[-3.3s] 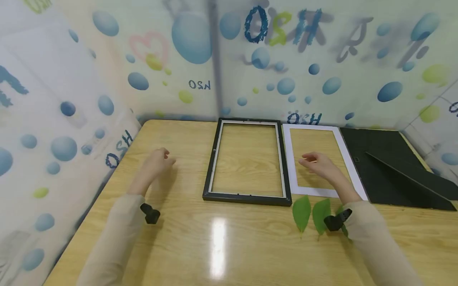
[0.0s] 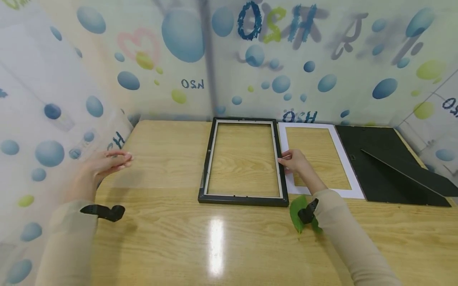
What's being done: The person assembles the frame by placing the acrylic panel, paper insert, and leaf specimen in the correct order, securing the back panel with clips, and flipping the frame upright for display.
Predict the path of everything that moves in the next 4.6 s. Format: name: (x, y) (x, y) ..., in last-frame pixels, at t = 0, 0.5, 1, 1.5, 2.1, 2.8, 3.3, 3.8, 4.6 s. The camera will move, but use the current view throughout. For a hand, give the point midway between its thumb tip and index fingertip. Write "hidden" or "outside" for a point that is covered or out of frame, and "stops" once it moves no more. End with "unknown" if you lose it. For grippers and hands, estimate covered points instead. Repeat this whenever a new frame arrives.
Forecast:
clear acrylic panel: (161, 149) (200, 150) (229, 150) (242, 153) (245, 155) stops
left hand: (127, 156) (165, 156) (190, 158) (204, 158) (209, 159) stops

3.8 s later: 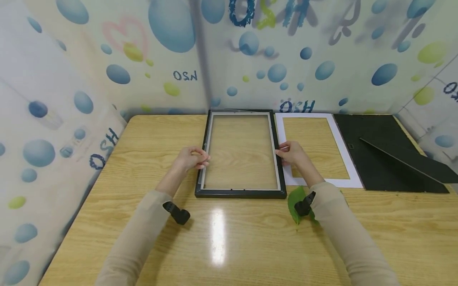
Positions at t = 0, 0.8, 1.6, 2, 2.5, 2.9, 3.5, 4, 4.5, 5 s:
left hand: (204, 155) (204, 158) (203, 151) (203, 151) (216, 139) (232, 139) (257, 133) (249, 119) (246, 116) (228, 117)

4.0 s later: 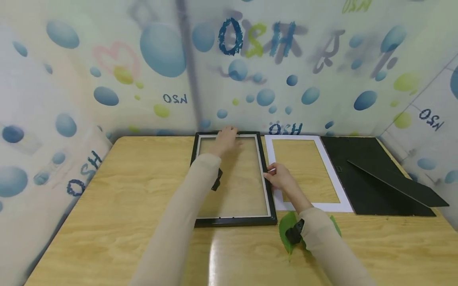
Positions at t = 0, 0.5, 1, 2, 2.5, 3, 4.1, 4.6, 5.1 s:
left hand: (239, 139) (236, 136) (218, 137) (190, 160) stops
right hand: (262, 173) (262, 173) (262, 172) (262, 171) (269, 167) (324, 171) unknown

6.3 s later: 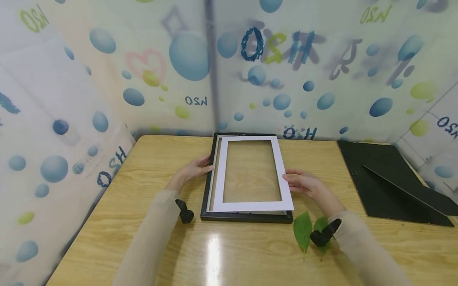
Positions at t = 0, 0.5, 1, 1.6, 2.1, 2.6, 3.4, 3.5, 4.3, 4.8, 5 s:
green leaf: (303, 231) (303, 231) (303, 231) (303, 231) (303, 231) (302, 230) (301, 215) (302, 211) (279, 170) (254, 160) (248, 157)
right hand: (280, 175) (273, 175) (273, 175) (276, 173) (292, 191) (304, 215) (303, 201) (303, 196) (277, 159) (254, 148) (246, 147)

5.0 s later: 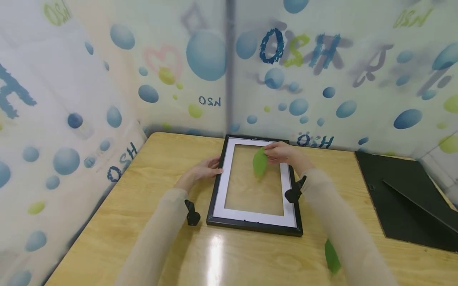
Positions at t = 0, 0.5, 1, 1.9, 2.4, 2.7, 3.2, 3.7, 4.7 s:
green leaf: (260, 162) (250, 159) stops
green leaf: (332, 256) (332, 256) (332, 256) (332, 256) (332, 256) (332, 256) (340, 252) (337, 230) (284, 170)
right hand: (257, 151) (248, 149) (246, 145) (293, 166) (326, 209) (338, 226) (342, 234) (335, 210) (282, 155)

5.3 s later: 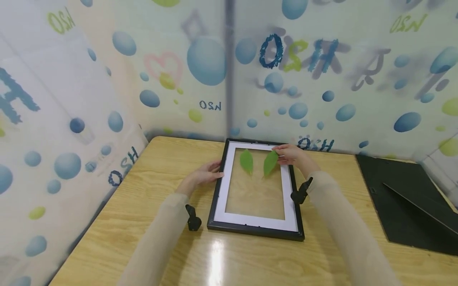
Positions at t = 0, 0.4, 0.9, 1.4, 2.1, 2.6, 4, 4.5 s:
long green leaf: (367, 265) (367, 265) (367, 265) (367, 265) (367, 265) (368, 264) (317, 205) (281, 188)
right hand: (270, 150) (272, 147) (285, 149) (311, 173) (352, 227) (365, 249) (310, 191) (278, 176)

